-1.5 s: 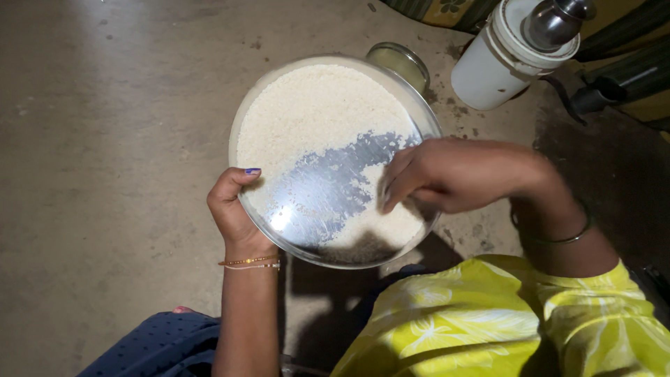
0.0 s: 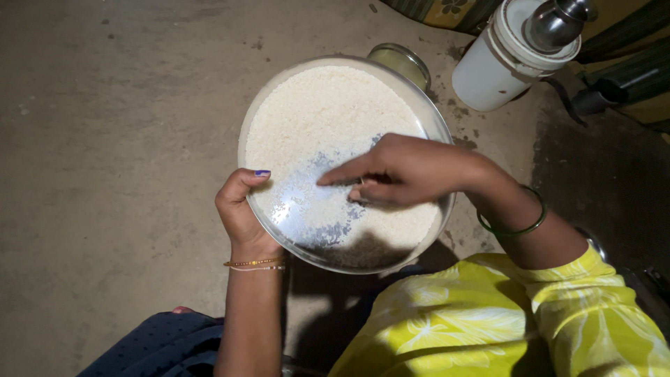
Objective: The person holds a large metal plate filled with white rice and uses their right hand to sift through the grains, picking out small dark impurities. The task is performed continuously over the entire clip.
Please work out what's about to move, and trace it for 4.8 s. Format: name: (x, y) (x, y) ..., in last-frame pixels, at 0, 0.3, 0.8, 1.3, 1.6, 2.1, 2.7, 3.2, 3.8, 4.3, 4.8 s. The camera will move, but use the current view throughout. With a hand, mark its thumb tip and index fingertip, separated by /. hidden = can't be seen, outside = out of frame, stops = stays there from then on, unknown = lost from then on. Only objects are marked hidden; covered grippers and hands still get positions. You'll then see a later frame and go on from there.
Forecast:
right hand: (353, 196)/(319, 178) (345, 190)/(311, 168) (332, 218)/(298, 209) (342, 224)/(317, 228) (372, 140)/(350, 131) (341, 170)/(317, 151) (321, 239)/(286, 231) (403, 204)/(371, 217) (389, 180)/(384, 180) (364, 179)/(335, 169) (357, 201)/(325, 188)

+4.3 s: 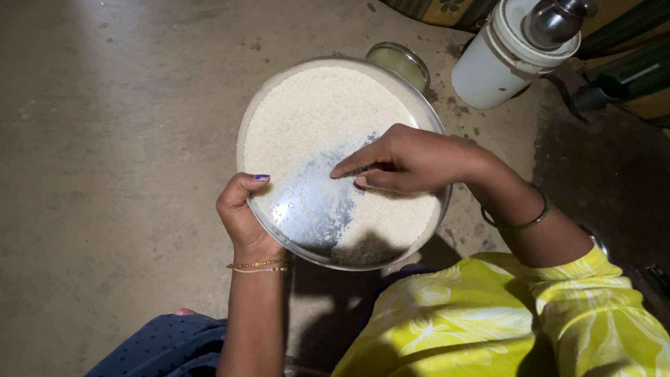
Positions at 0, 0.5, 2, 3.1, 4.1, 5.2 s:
right hand: (364, 180)/(336, 171) (358, 203)/(326, 190) (336, 203)/(317, 190) (322, 216)/(312, 210) (343, 172)/(345, 167) (354, 210)/(329, 197)

